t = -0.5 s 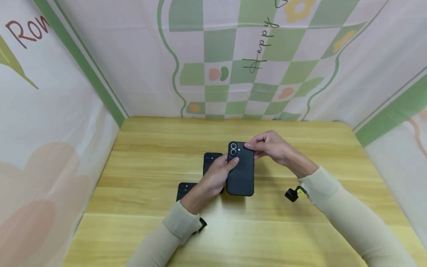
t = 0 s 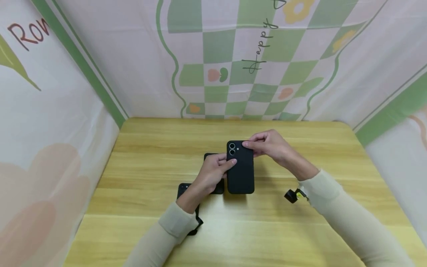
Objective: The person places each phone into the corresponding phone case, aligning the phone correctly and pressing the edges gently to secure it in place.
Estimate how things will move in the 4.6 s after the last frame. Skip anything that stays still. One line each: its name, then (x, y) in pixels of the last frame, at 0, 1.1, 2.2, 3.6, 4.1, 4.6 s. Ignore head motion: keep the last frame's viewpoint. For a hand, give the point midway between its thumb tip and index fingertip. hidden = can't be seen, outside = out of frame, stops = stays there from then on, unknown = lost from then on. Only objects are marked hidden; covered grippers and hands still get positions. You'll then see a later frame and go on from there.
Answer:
phone in black case: (240, 168) (234, 156) (236, 168) (236, 164) (242, 172) (240, 165)
left hand: (246, 159) (238, 150) (235, 152) (231, 149) (239, 164) (237, 158)
right hand: (253, 146) (252, 159) (256, 166) (266, 164) (268, 164) (265, 153)

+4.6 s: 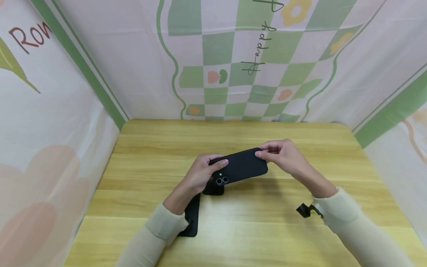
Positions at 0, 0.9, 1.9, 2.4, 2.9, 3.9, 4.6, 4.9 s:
phone in black case: (239, 166) (236, 160) (237, 160) (238, 152) (237, 144) (243, 169) (248, 176) (249, 178)
left hand: (236, 159) (233, 154) (234, 153) (236, 149) (241, 148) (249, 163) (255, 172) (256, 173)
right hand: (265, 154) (265, 162) (267, 164) (269, 160) (262, 159) (259, 166) (264, 176) (264, 177)

